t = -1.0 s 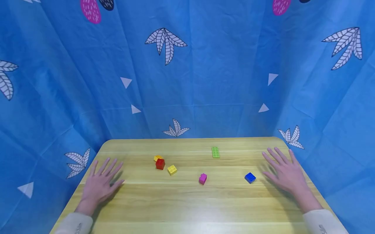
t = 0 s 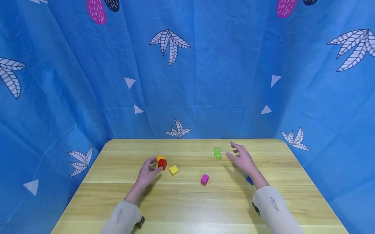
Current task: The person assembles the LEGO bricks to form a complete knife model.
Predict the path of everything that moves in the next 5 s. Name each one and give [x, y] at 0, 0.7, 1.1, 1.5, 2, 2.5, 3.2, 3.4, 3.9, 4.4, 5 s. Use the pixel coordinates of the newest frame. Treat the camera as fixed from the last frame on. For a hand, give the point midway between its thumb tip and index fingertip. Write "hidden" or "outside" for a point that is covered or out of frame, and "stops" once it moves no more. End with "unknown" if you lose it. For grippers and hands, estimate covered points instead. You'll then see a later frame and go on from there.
red square LEGO brick: [162, 164] [162, 163] [163, 163] [163, 164] [167, 166] [175, 167] [190, 181] [191, 186] [191, 190] stops
left hand: [161, 162] [164, 161] [164, 161] [165, 163] [169, 164] [177, 165] [191, 179] [193, 184] [192, 189] stops
right hand: [229, 147] [220, 150] stops

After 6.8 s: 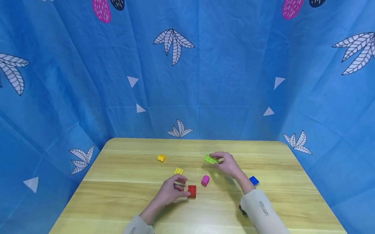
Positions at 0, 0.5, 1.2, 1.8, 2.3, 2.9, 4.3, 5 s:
lime green LEGO plate: [211, 159] [197, 175] [192, 183] [193, 186] stops
left hand: [190, 186] [189, 177] [191, 181] [192, 185] [192, 186] stops
right hand: [212, 160] [199, 174] [194, 184] [195, 186] [195, 187] stops

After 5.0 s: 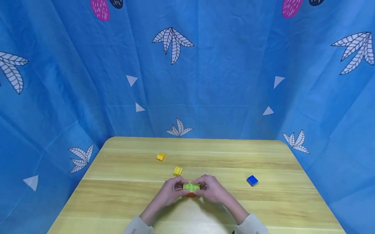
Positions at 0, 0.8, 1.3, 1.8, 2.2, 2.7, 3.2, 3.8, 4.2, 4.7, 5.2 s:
yellow square LEGO brick: [178, 171] [178, 171] [178, 171] [178, 171] [178, 171] [177, 171] [178, 171] [178, 173] [181, 176] [186, 183] [190, 186]
left hand: [191, 188] [191, 188] [190, 188] [188, 183] [179, 169] [181, 167] [182, 171] [182, 173] [185, 175] [191, 182] [194, 186]

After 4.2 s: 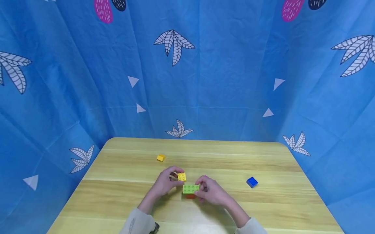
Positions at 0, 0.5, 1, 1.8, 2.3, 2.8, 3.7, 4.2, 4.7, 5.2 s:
yellow square LEGO brick: [182, 177] [187, 184] [190, 187] stops
left hand: [185, 176] [191, 183] [194, 187] stops

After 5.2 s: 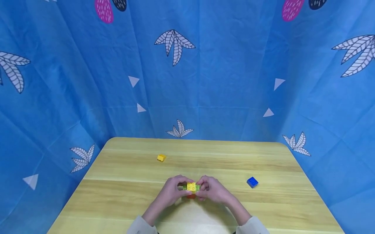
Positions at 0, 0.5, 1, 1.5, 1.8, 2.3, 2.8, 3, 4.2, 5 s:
blue square LEGO brick: [252, 182] [252, 182] [252, 182] [252, 182] [252, 182] [251, 182] [247, 181] [239, 179] [195, 184] [192, 185]
right hand: [197, 189] [197, 189] [198, 189] [232, 171] [251, 172] [250, 179] [246, 179] [238, 177] [194, 182] [191, 183]

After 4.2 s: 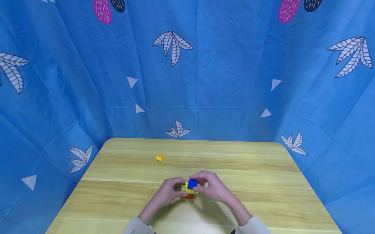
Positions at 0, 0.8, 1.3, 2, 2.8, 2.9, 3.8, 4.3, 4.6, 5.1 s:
right hand: [192, 182] [189, 183] [189, 183] [189, 183] [189, 184] [189, 184] [190, 183] [194, 187] [193, 189] [203, 175]

